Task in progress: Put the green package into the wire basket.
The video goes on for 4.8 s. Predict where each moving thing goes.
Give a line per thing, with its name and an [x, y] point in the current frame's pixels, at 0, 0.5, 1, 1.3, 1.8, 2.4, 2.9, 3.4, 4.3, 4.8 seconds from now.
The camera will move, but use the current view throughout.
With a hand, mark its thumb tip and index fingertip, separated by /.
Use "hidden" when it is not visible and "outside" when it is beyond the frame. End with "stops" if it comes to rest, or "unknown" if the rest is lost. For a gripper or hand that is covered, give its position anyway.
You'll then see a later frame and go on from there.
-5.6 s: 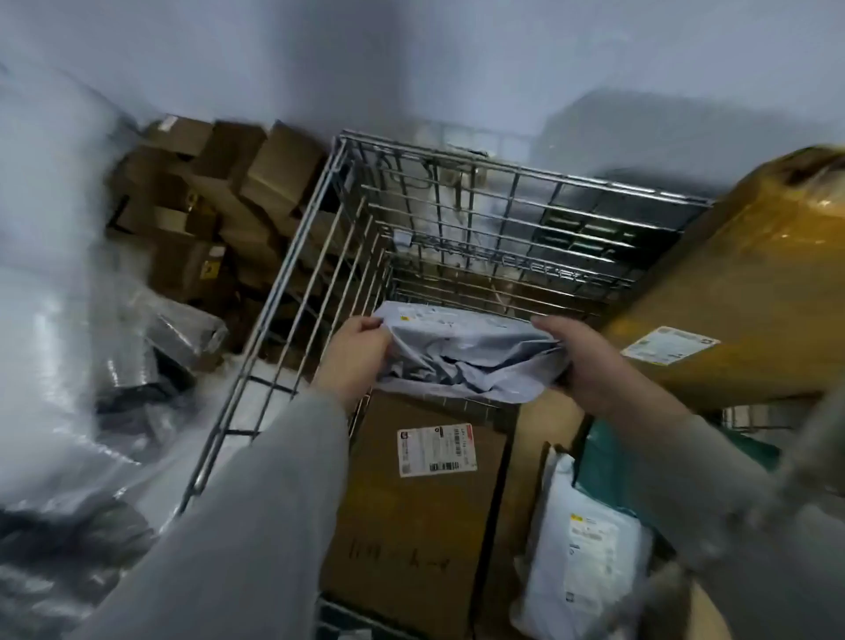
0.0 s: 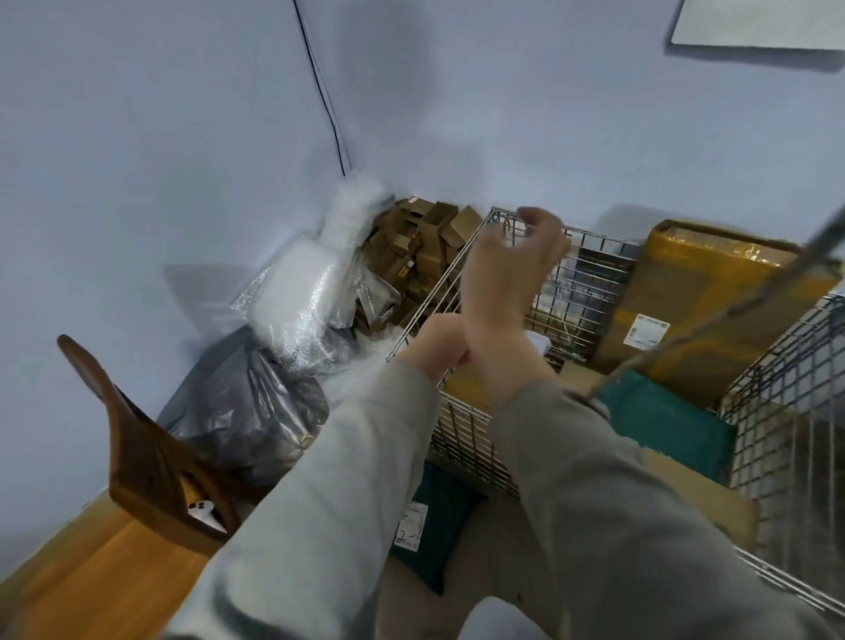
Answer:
green plastic mailer package with label marked 2-4: [433, 520] [433, 520] [433, 520] [433, 520] [433, 520] [433, 520] [425, 516] [424, 513] [394, 491] [385, 477]
right hand: [487, 230]/[512, 206] [421, 269]/[425, 254] [398, 278]/[389, 277] [490, 298]/[482, 295] [410, 410]/[401, 408] [414, 441]/[409, 443] [428, 461]/[423, 457] [432, 462]/[427, 457] [412, 464]/[418, 462] [388, 462]/[391, 447]

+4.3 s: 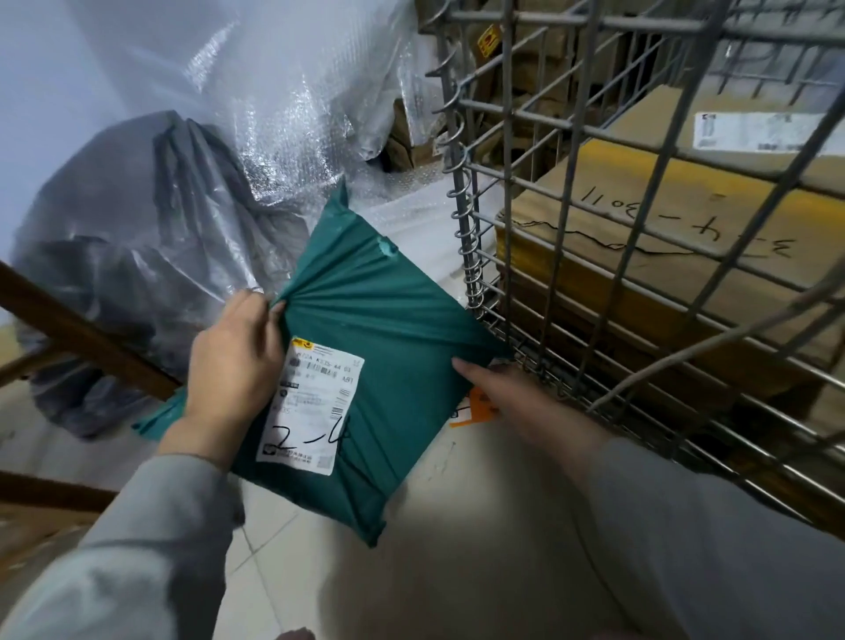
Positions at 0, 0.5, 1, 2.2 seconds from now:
green plastic mailer package with label marked 2-4: [350, 372] outside hidden hidden
left hand: [274, 303]/[264, 324] [22, 146]/[49, 171] unknown
right hand: [448, 361]/[463, 367] [358, 284]/[386, 262] unknown

